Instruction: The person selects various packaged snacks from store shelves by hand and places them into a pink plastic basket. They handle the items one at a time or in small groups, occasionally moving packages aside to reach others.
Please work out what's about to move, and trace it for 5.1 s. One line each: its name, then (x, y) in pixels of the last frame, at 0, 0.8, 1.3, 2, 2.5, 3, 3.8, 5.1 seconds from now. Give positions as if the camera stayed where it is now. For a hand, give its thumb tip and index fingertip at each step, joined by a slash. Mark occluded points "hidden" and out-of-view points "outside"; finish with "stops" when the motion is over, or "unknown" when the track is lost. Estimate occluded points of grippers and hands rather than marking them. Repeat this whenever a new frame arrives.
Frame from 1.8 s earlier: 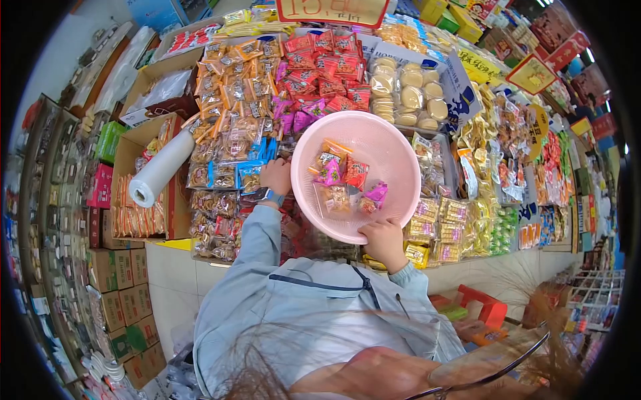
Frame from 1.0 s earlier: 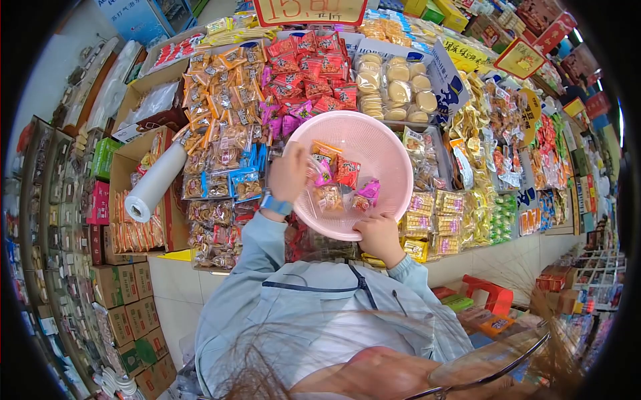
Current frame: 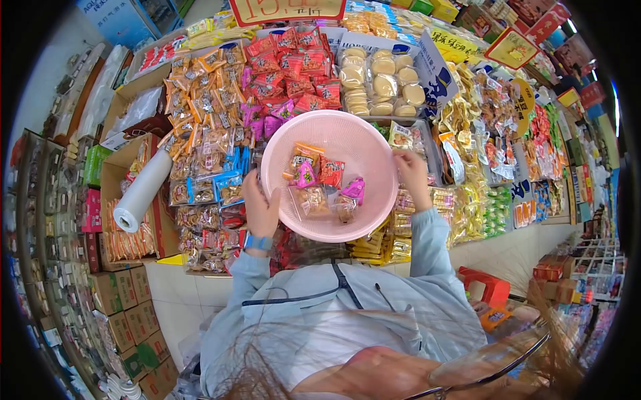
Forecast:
snack packet with pale green label: (404, 137) (405, 136) (402, 131) (349, 171) stops
wrapped round cake: (406, 111) (406, 111) (406, 111) (406, 111) (406, 111) (406, 110) (414, 90) (336, 189)
left hand: (278, 190)/(254, 171) (240, 279)/(251, 277) (242, 270)/(252, 262) (223, 270)/(229, 256) unknown
right hand: (394, 159)/(394, 152) (387, 147)/(398, 136) (403, 135)/(401, 131) (365, 183)/(362, 175) (407, 166)/(411, 156) (408, 111)/(426, 97) (406, 97)/(424, 81) (404, 108)/(415, 101)

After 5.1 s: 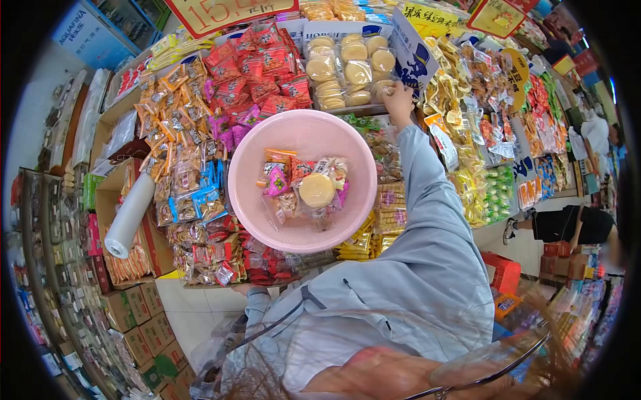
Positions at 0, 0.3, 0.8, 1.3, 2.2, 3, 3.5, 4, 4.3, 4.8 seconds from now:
wrapped round cake: (384, 91) (361, 102) (333, 171) (318, 179) stops
clear pack of biscuit rolls: hidden hidden hidden hidden (386, 174) (303, 216) (309, 212) stops
clear pack of biscuit rolls: hidden hidden hidden hidden (392, 197) (392, 197) (392, 197) (396, 195) (285, 216) (285, 220)
right hand: (381, 94)/(394, 85) (369, 106)/(372, 87) (318, 199)/(305, 176) (344, 123)/(344, 106) (388, 185)/(385, 169) (309, 225)/(297, 204) (379, 231)/(394, 205) (391, 206)/(399, 193) (296, 232)/(292, 210) (351, 241)/(368, 214)

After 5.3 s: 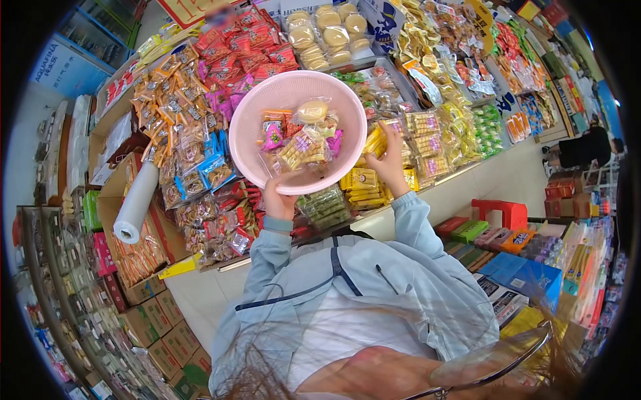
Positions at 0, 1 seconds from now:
yellow snack pack: (375, 142) (335, 126)
right hand: (368, 154)/(376, 125) (336, 145)/(331, 117)

